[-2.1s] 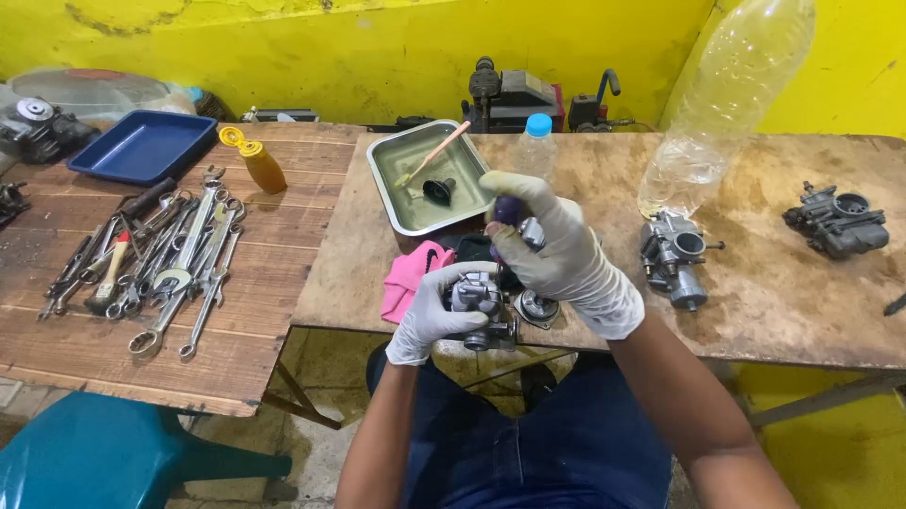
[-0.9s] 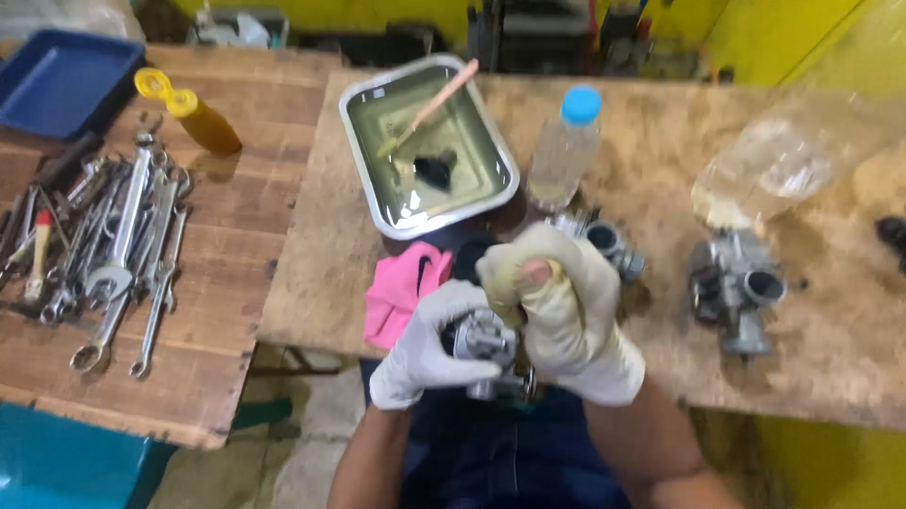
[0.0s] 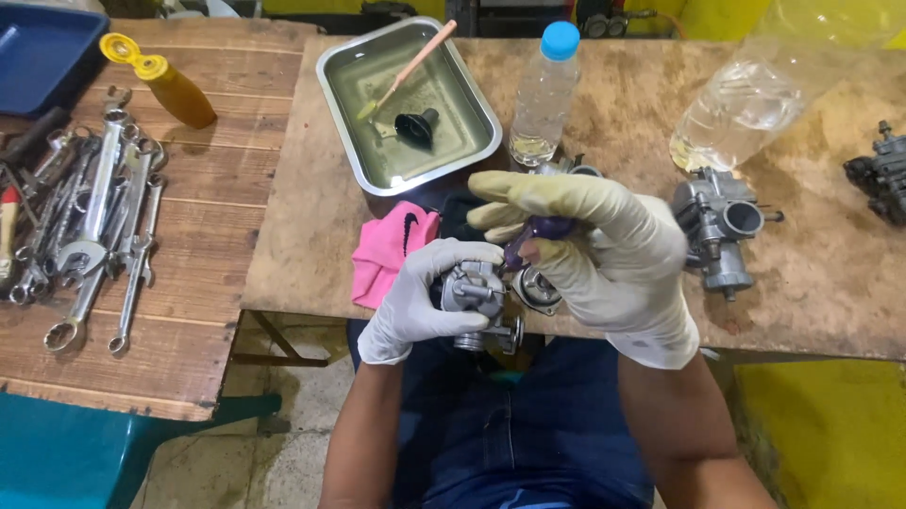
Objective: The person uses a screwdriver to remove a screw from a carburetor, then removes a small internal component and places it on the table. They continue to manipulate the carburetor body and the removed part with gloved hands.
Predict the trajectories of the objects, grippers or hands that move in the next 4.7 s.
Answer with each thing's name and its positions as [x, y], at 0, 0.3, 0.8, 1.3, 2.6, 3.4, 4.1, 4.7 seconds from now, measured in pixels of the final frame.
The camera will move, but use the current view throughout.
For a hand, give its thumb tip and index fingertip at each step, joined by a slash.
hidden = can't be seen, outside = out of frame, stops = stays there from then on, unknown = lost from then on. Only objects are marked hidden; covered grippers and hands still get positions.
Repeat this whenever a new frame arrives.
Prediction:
silver carburetor: [476, 301] [474, 307] [474, 311] [470, 319] stops
purple-handled screwdriver: [531, 238] [539, 239] [597, 266] [522, 314] [479, 320] [495, 341] [499, 340] [476, 340]
left hand: [491, 324]/[496, 258] [490, 326]/[494, 257] [461, 295]/[493, 260] [454, 321]/[495, 261] [475, 286]/[467, 274] [487, 292]/[492, 260] [484, 283]/[487, 251] [485, 292]/[494, 257]
right hand: [524, 248]/[522, 192] [517, 233]/[524, 166] [635, 246]/[652, 186] [526, 314]/[536, 257] [459, 328]/[454, 278] [562, 288]/[493, 290] [525, 305]/[493, 297] [444, 357]/[477, 297]

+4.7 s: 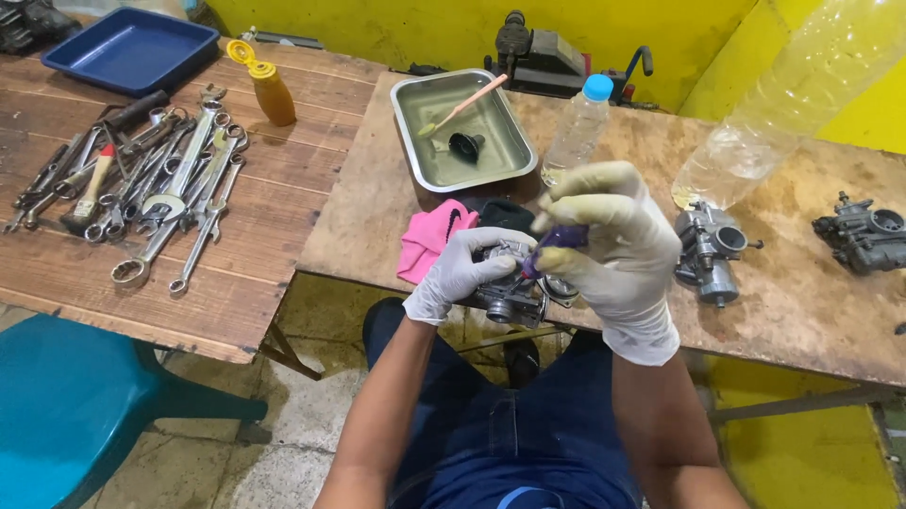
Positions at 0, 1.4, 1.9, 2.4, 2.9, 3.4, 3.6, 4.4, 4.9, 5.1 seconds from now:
silver carburetor: [508, 288] [510, 287] [511, 286] [511, 286] [509, 287] [510, 287] [511, 286] [511, 284] [495, 272] [502, 272]
purple-handled screwdriver: [549, 247] [548, 249] [549, 246] [554, 206] [524, 199] [526, 188] [526, 191] [510, 196] [514, 178] [510, 183]
left hand: [527, 264]/[534, 241] [519, 255]/[537, 242] [516, 250]/[538, 240] [516, 248]/[534, 244] [507, 244]/[531, 250] [514, 246]/[539, 237] [512, 244]/[538, 245] [522, 289]/[525, 259] [527, 281]/[522, 246] [525, 275]/[522, 246]
right hand: [522, 260]/[555, 215] [551, 247]/[555, 207] [526, 242]/[548, 199] [565, 197]/[591, 150] [517, 186]/[542, 141] [511, 176]/[548, 136] [502, 178]/[542, 140] [514, 147]/[530, 140] [565, 122]/[515, 162] [500, 140]/[500, 205]

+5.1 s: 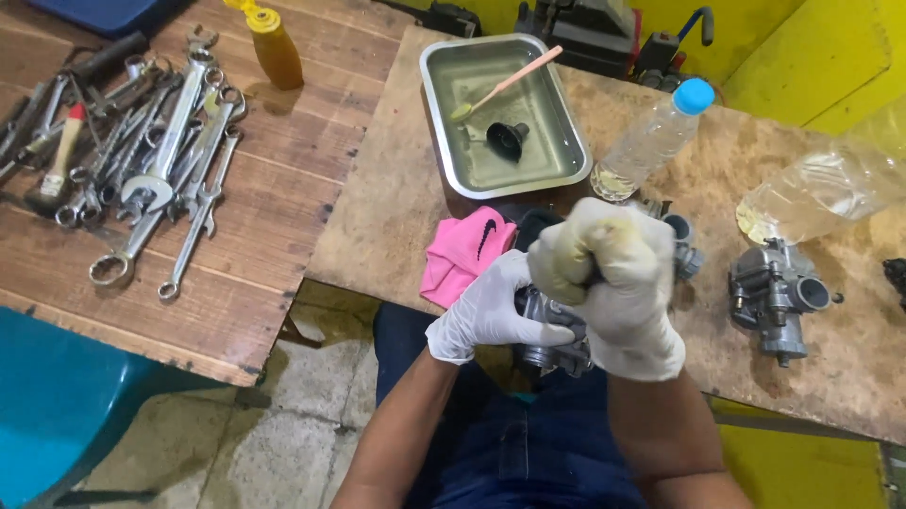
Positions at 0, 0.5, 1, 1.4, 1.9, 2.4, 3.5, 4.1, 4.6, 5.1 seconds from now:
purple-handled screwdriver: [599, 269] [587, 289] [596, 294] [602, 289] [612, 299] [626, 308] [609, 301] [745, 332] [743, 316] [699, 281]
left hand: [579, 339]/[578, 301] [577, 344]/[586, 309] [577, 344]/[586, 299] [571, 345]/[565, 314] [577, 345]/[578, 310] [564, 333]/[560, 304] [575, 336]/[577, 299] [577, 341]/[588, 285] [557, 291]/[575, 276] [542, 281]/[563, 281]
right hand: [591, 210]/[573, 281] [591, 287]/[608, 228] [598, 263]/[602, 231] [548, 298]/[598, 239] [588, 278]/[609, 243] [593, 278]/[633, 259] [610, 270]/[611, 239] [767, 310]/[794, 282] [582, 361]/[565, 304] [575, 348]/[552, 283]

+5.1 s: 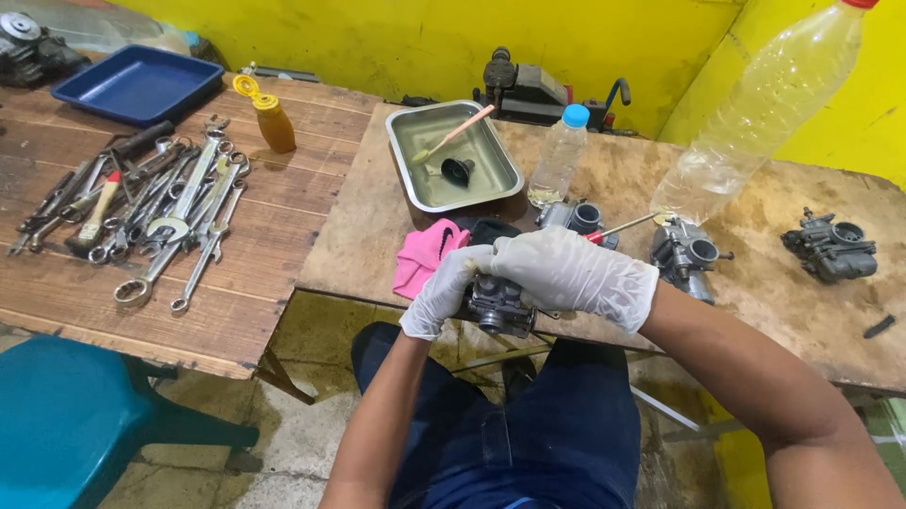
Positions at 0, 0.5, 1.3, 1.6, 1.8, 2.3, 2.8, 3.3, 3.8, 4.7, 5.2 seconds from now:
purple-handled screwdriver: [600, 235] [618, 212] [654, 283] [651, 293] [680, 306] [578, 240] [523, 232] [510, 229] [508, 225] [524, 209] [522, 210]
left hand: [491, 264]/[510, 266] [495, 272]/[520, 248] [492, 274]/[519, 253] [494, 271]/[520, 255] [495, 270]/[519, 250] [488, 265]/[501, 221] [475, 239]/[493, 246] [463, 219]/[475, 233] [447, 219]/[461, 238] [432, 213]/[469, 220] [447, 218]/[475, 225]
right hand: [516, 305]/[492, 256] [586, 245]/[554, 217] [660, 284]/[690, 268] [665, 311]/[693, 307] [725, 310]/[761, 293] [507, 256]/[498, 233] [491, 247]/[476, 225] [507, 237]/[497, 211] [519, 233]/[513, 209] [529, 182]/[540, 169] [518, 185]/[503, 183]

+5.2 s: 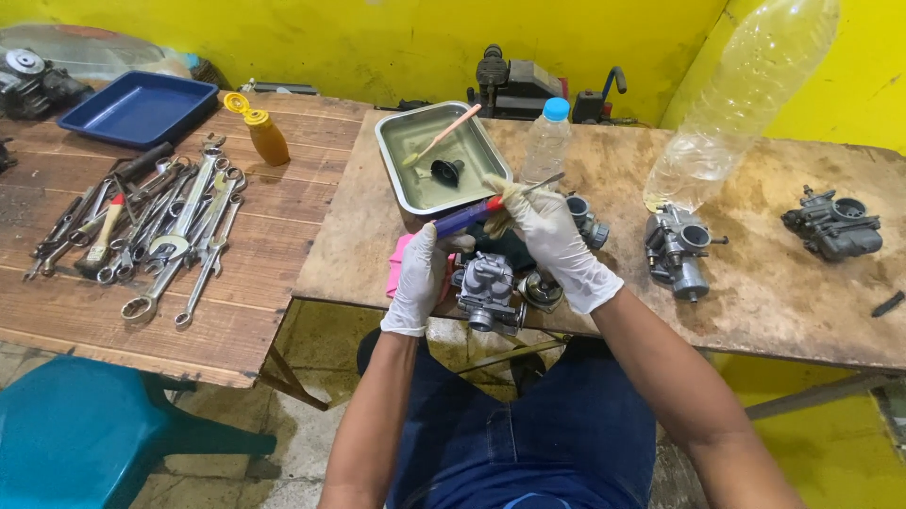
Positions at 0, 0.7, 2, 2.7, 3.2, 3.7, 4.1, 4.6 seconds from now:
purple-handled screwdriver: [474, 213] [551, 228] [595, 258] [588, 255] stops
brown-handled screwdriver: [547, 274] [547, 274] [547, 274] [545, 265] [589, 262] [517, 259] [514, 256] [485, 274]
left hand: [435, 221]/[465, 227] [422, 229]/[469, 209] [433, 232]/[472, 214] [445, 232]/[478, 216] [448, 235]/[482, 218] [465, 256]/[489, 223] [467, 256]/[489, 225] [471, 252]/[487, 222]
right hand: [500, 184]/[486, 184] [611, 254]/[612, 228] [603, 267]/[612, 244] [546, 278]/[566, 274] [624, 242]/[626, 217] [529, 248]/[537, 219] [517, 251]/[534, 210] [475, 274]/[476, 250]

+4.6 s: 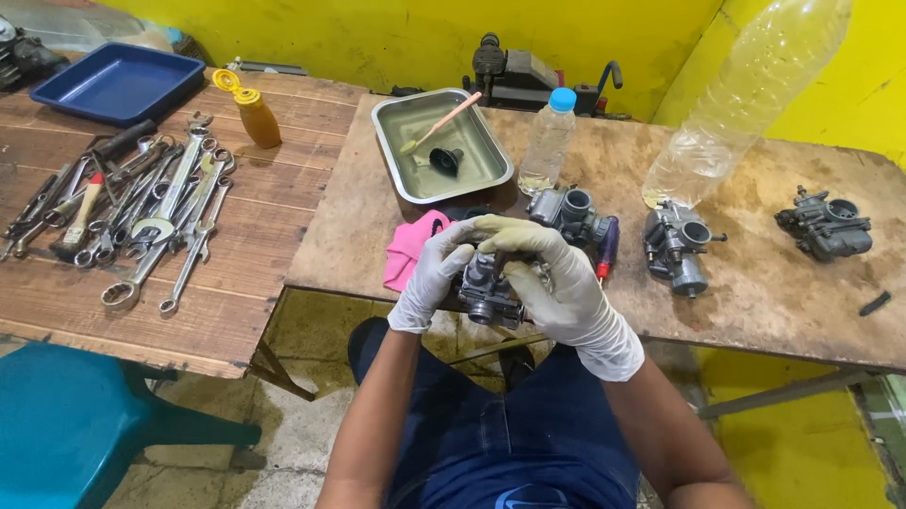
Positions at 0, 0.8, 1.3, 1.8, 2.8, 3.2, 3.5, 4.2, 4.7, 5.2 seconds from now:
right hand: [485, 263]/[486, 238] [496, 249]/[493, 231] [495, 259]/[498, 237] [485, 279]/[499, 245] [499, 260]/[501, 231] [485, 273]/[497, 233] [488, 272]/[490, 234] [494, 260]/[499, 238] [481, 277]/[490, 238] [489, 253]/[486, 225]

